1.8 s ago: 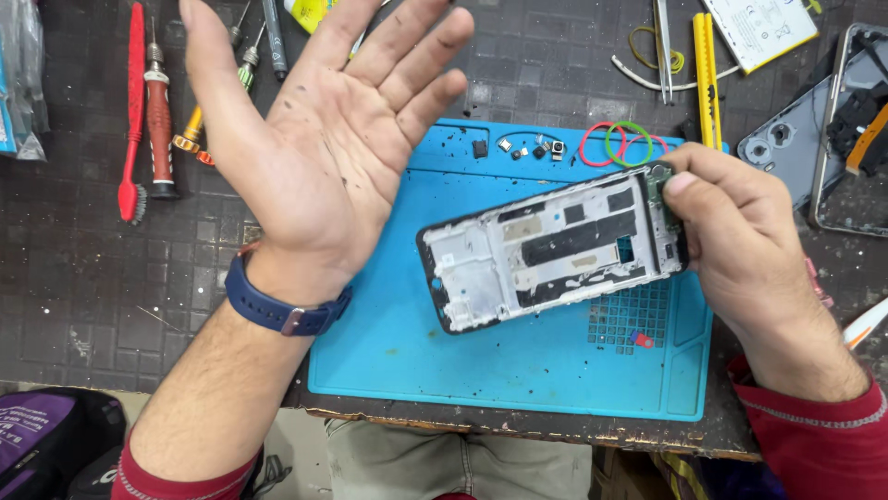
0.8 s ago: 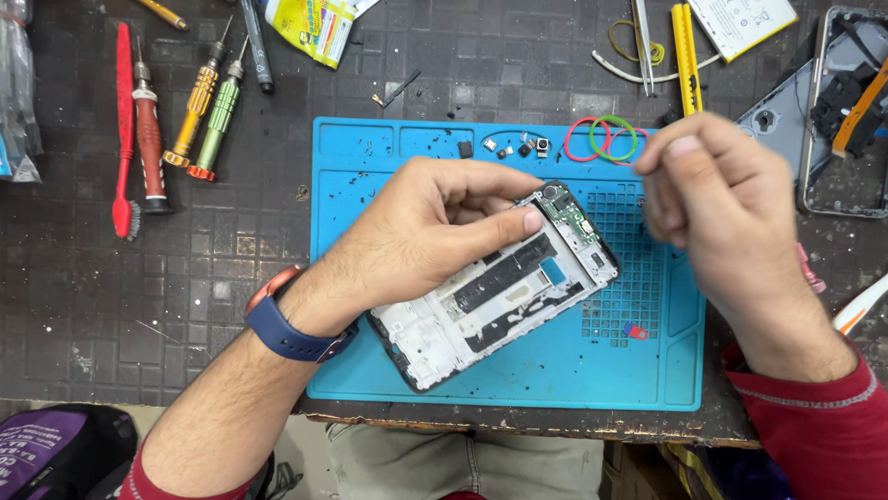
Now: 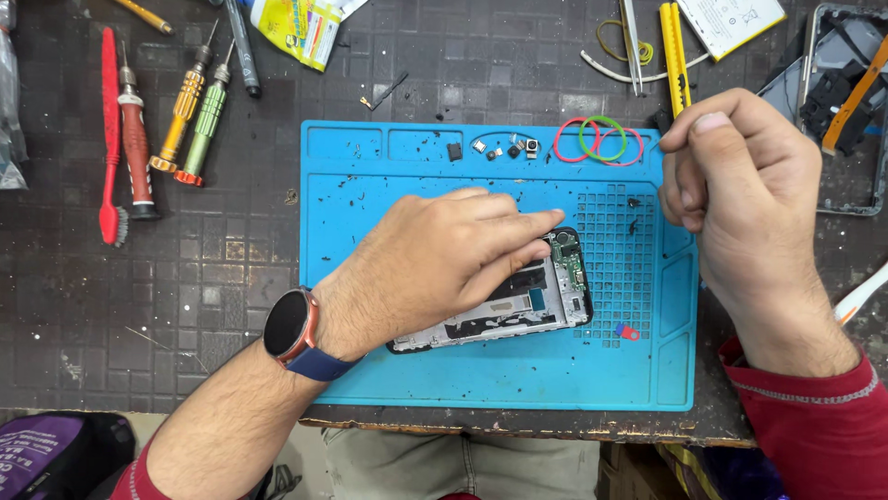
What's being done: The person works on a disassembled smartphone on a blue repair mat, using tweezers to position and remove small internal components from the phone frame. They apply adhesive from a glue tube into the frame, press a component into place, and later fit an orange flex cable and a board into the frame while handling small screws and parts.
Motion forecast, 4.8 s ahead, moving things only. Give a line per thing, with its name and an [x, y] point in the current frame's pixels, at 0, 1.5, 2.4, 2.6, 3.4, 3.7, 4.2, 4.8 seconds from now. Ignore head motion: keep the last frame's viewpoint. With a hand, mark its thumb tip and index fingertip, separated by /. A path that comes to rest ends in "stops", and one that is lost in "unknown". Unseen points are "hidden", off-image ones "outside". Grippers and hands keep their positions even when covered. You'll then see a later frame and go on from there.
smartphone inner frame: [488, 292] [491, 257] [493, 223] [495, 220] [529, 239] [541, 258] [531, 254] [531, 250]
orange flex cable: [852, 100] [852, 100] [865, 86] [865, 90] [816, 79] [791, 74] [552, 239] [562, 250]
left hand: [541, 257]/[555, 221] [515, 307]/[540, 195] [532, 240]/[499, 154] [511, 210]/[498, 157] [516, 226]/[524, 179] [528, 249]/[534, 189] [512, 232]/[512, 182] [512, 207]/[511, 190]
right hand: [707, 116]/[675, 146] [836, 88]/[846, 102] [797, 105]/[825, 116] [791, 117]/[820, 119] unknown

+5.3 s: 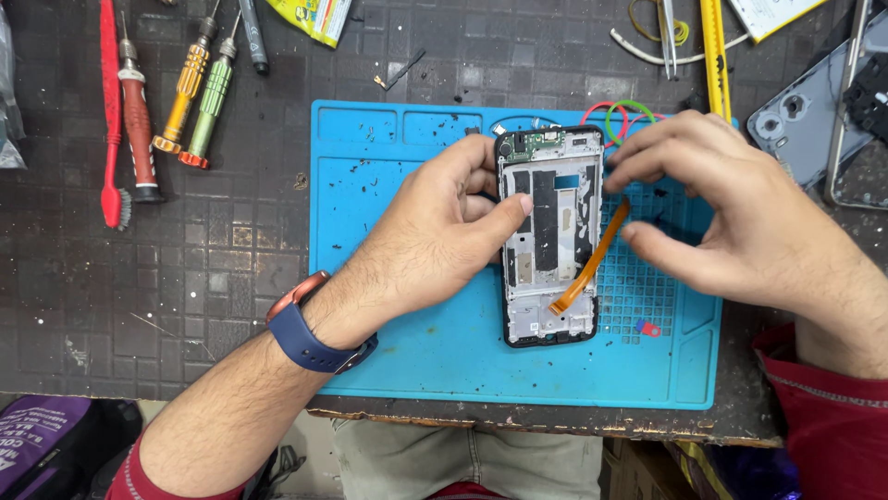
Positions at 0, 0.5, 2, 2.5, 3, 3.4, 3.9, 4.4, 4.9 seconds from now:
smartphone inner frame: [548, 236] [546, 237] [561, 245] [564, 242] [566, 246] [565, 247] [559, 247] [559, 235] [560, 246]
orange flex cable: [594, 258] [617, 230] [639, 194] [588, 243] [578, 259] [575, 261] [559, 262] [540, 247] [532, 249]
left hand: [524, 203]/[526, 166] [521, 202]/[523, 172] [519, 166]/[542, 171] [509, 165]/[534, 162] [508, 169]/[531, 162] [518, 178]/[531, 165] [520, 186]/[531, 170] [514, 173]/[529, 152] [527, 171]/[554, 149]
right hand: [639, 231]/[624, 182] [645, 227]/[659, 202] [625, 214]/[637, 189] [570, 263]/[570, 201] [557, 267]/[554, 225] [558, 270]/[553, 229] [554, 276]/[549, 238] [555, 334]/[562, 273] [573, 279]/[564, 264]

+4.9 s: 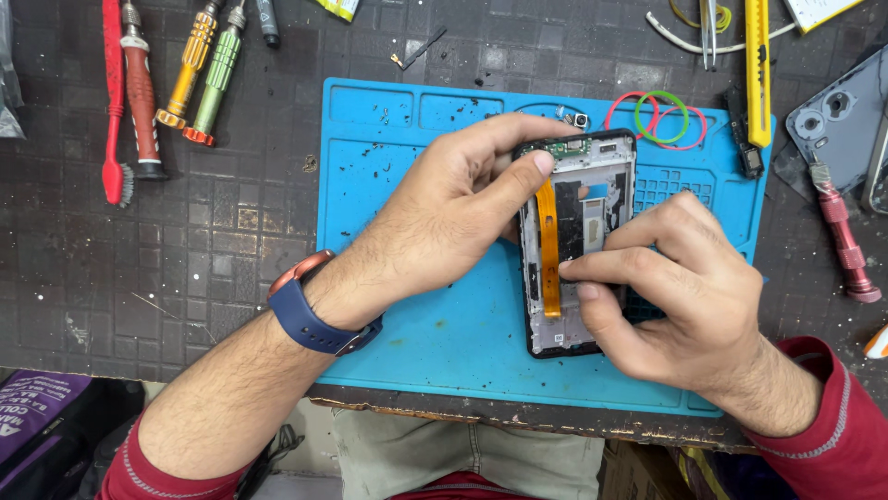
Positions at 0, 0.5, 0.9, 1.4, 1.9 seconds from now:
smartphone inner frame: [577, 243] [571, 257] [584, 264] [582, 266] [523, 230]
orange flex cable: [548, 244] [541, 251] [555, 267] [556, 266] [545, 196]
left hand: [548, 163]/[577, 140] [550, 179]/[560, 163] [569, 192]/[597, 164] [564, 197]/[585, 166] [538, 189]/[571, 148]
right hand: [589, 278]/[582, 262] [591, 277]/[584, 268] [657, 231]/[740, 162] [638, 210]/[645, 173] [630, 226]/[646, 169]

